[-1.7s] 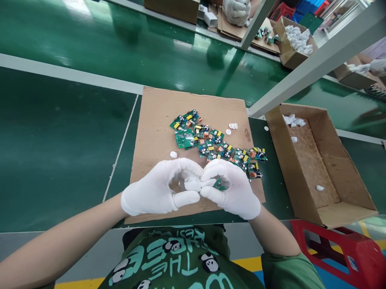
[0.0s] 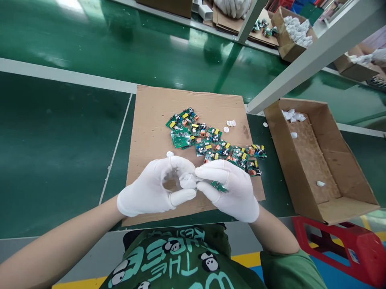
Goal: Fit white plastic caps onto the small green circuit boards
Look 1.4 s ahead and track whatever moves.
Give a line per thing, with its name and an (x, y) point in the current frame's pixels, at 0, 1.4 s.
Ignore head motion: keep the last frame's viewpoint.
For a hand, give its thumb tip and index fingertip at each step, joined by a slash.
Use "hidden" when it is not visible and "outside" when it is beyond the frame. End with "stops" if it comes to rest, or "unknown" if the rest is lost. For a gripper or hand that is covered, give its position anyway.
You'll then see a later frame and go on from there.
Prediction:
bunch of white plastic caps: (188, 181) (171, 158)
left hand: (193, 191)/(190, 180) (176, 153)/(176, 144)
right hand: (201, 178)/(199, 178) (212, 177)/(210, 161)

